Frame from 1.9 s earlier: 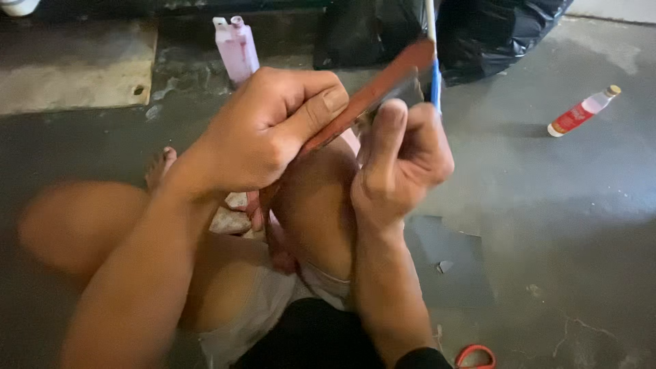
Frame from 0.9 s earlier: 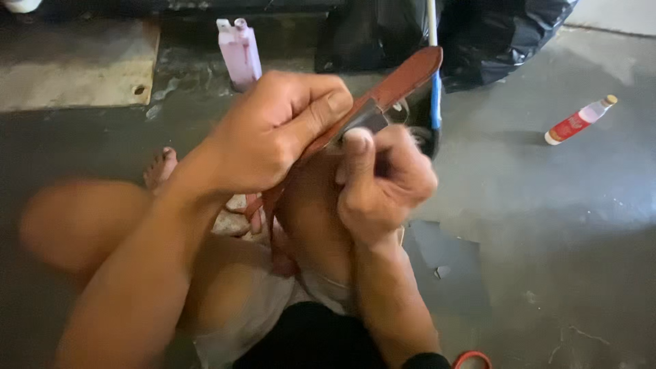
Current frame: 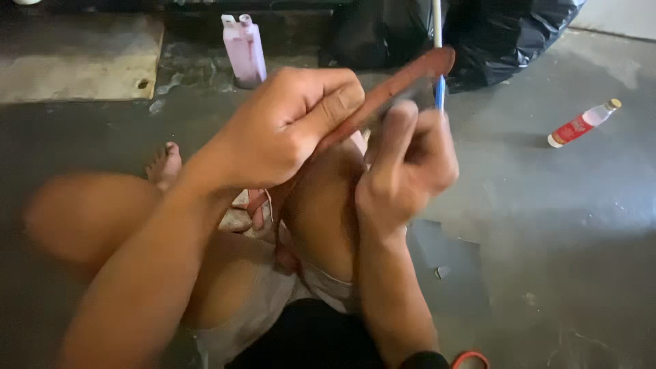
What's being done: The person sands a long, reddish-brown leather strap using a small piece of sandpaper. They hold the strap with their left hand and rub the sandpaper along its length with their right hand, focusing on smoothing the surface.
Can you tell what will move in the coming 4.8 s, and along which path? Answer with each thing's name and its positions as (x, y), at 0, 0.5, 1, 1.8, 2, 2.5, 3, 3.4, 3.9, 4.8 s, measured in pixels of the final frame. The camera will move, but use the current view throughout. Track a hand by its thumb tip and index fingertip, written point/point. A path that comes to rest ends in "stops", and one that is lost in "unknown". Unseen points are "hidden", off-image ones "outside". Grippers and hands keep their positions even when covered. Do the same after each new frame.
reddish-brown leather strap: (323, 146) (323, 145) (321, 153) (337, 147) (338, 153) (337, 161) (339, 164) (337, 167) (339, 171) (312, 133)
small folded gray sandpaper piece: (400, 100) (382, 108) (455, 88) (394, 107) (391, 120) (386, 104) (391, 107) (393, 109) (400, 110) (393, 106)
left hand: (364, 92)/(324, 137) (360, 92)/(325, 132) (363, 93)/(321, 131) (366, 95)/(353, 121) (370, 111)/(361, 126) (372, 124)/(359, 144) (373, 132)/(359, 153) (373, 135)/(355, 157) (370, 139)/(356, 161) (351, 66)/(318, 128)
right hand: (412, 105)/(389, 153) (388, 116)/(371, 158) (461, 94)/(433, 128) (389, 120)/(393, 94) (340, 176)/(381, 84) (354, 175)/(386, 88) (371, 168)/(393, 93) (385, 162)/(399, 96) (407, 155)/(404, 97) (421, 102)/(395, 110)

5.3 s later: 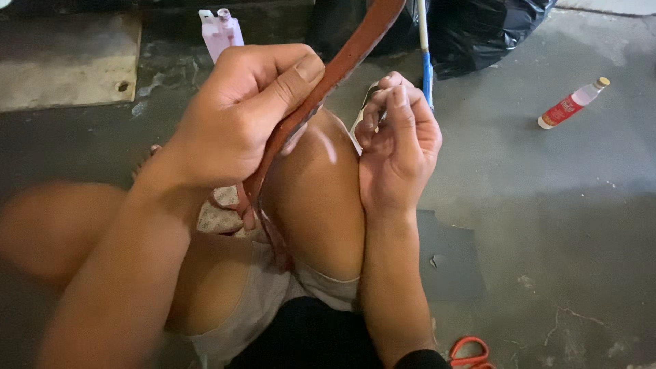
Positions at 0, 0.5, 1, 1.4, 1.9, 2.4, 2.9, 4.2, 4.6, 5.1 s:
reddish-brown leather strap: (285, 131) (282, 134) (290, 139) (320, 148) (301, 119) (297, 132) (297, 131) (298, 140) (324, 150) (318, 143)
small folded gray sandpaper piece: (375, 97) (393, 91) (360, 127) (357, 115) (355, 99) (319, 131) (324, 119) (388, 100) (409, 103) (388, 97)
left hand: (323, 60)/(295, 123) (323, 56)/(288, 121) (331, 65)/(298, 117) (350, 88)/(306, 133) (305, 54)/(280, 110) (313, 82)/(281, 128) (315, 84)/(282, 127) (325, 86)/(292, 130) (347, 107)/(329, 145) (338, 90)/(364, 77)
right hand: (398, 93)/(382, 97) (396, 93)/(417, 66) (379, 109)/(363, 102) (366, 85)/(357, 110) (361, 102)/(393, 85) (320, 137)/(328, 160) (334, 118)/(353, 161) (419, 88)/(392, 118) (421, 111)/(405, 80) (394, 105)/(376, 139)

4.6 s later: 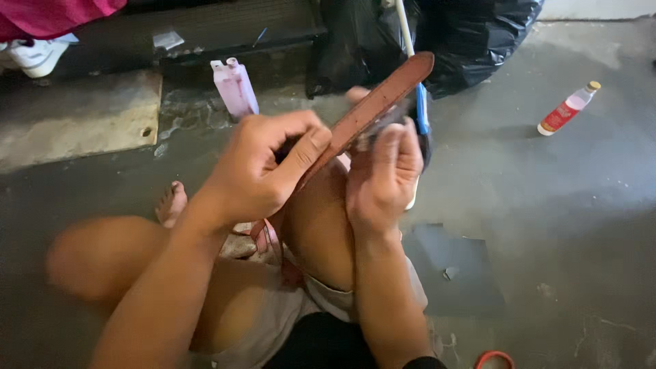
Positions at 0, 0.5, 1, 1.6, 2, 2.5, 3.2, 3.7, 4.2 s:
reddish-brown leather strap: (313, 169) (307, 164) (238, 144) (265, 145) (264, 147) (268, 150) (267, 169) (267, 169) (270, 173)
small folded gray sandpaper piece: (383, 125) (364, 121) (328, 130) (259, 171) (252, 176) (255, 178) (283, 121) (293, 106) (290, 129)
left hand: (327, 133)/(318, 165) (319, 120)/(339, 109) (165, 44)/(248, 86) (240, 28)/(260, 71) (237, 25)/(268, 86) (274, 36)/(278, 101) (284, 42)/(277, 94) (298, 56)/(280, 106) (313, 61)/(289, 110)
right hand: (395, 131)/(378, 107) (369, 127)/(359, 157) (337, 132)/(334, 168) (259, 175)/(277, 181) (250, 181)/(273, 186) (257, 178)/(288, 197) (292, 122)/(312, 161) (299, 111)/(306, 149) (297, 130)/(314, 171)

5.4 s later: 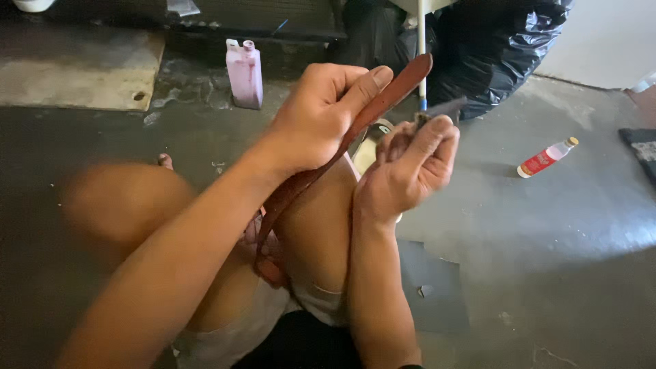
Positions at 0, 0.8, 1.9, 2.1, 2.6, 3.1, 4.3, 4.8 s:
reddish-brown leather strap: (323, 168) (335, 164) (328, 147) (319, 153) (324, 146) (318, 149) stops
small folded gray sandpaper piece: (441, 111) (385, 110) (389, 98) (380, 103) (355, 113) (372, 99) (388, 59) (372, 79)
left hand: (388, 72)/(356, 122) (369, 67)/(341, 103) (384, 66)/(364, 100) (390, 66)/(374, 91) (386, 28)/(373, 56) (381, 51)/(362, 81) (377, 42)/(356, 75) (380, 47)/(360, 82)
right hand: (444, 122)/(418, 147) (392, 113)/(383, 154) (393, 108)/(387, 142) (388, 111)/(380, 142) (360, 120)/(363, 152) (379, 105)/(378, 143) (396, 64)/(378, 107) (378, 86)/(369, 128)

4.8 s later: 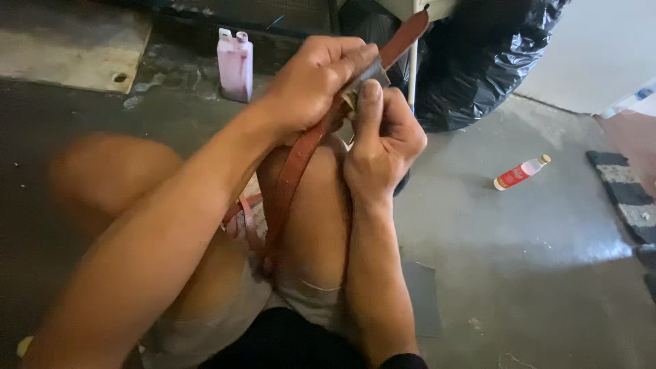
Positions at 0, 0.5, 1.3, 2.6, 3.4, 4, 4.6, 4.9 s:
small folded gray sandpaper piece: (368, 79) (391, 62) (404, 59) (376, 86) (366, 77) (354, 83) (372, 80) (405, 59)
left hand: (377, 48)/(355, 81) (375, 61)/(345, 90) (383, 65)/(353, 96) (379, 56)/(351, 90) (370, 34)/(358, 64) (369, 38)/(355, 64) (369, 46)/(365, 73) (375, 54)/(367, 80)
right hand: (373, 87)/(361, 128) (400, 68)/(381, 114) (408, 68)/(399, 117) (388, 88)/(378, 132) (373, 79)/(358, 115) (362, 87)/(358, 129) (375, 76)/(363, 106) (402, 67)/(381, 99)

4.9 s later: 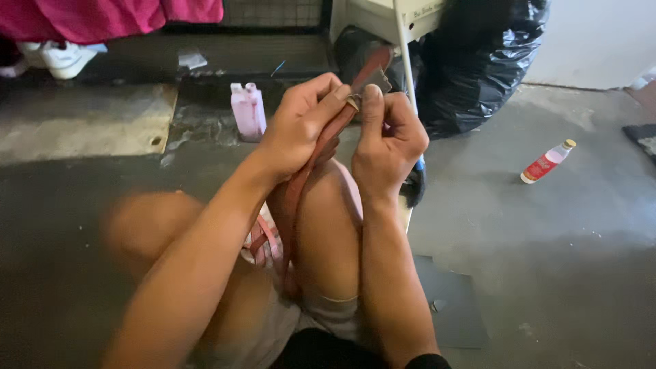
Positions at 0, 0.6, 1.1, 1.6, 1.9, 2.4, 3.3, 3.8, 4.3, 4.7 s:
small folded gray sandpaper piece: (370, 88) (369, 101) (406, 122) (378, 99) (381, 98) (369, 105) (360, 107) (364, 100) (362, 107) (370, 96)
left hand: (345, 89)/(343, 111) (336, 92)/(334, 117) (347, 99)/(344, 121) (353, 102)/(355, 119) (352, 97)/(358, 115) (346, 98)/(352, 114) (348, 93)/(352, 109) (345, 88)/(334, 115) (351, 98)/(353, 114) (348, 99)/(348, 118)
right hand: (368, 95)/(358, 124) (378, 99)/(368, 127) (414, 126)/(386, 149) (384, 99)/(371, 128) (388, 100)/(369, 125) (377, 104)/(363, 132) (367, 107)/(353, 136) (367, 106)/(357, 137) (368, 110)/(354, 136) (379, 100)/(360, 124)

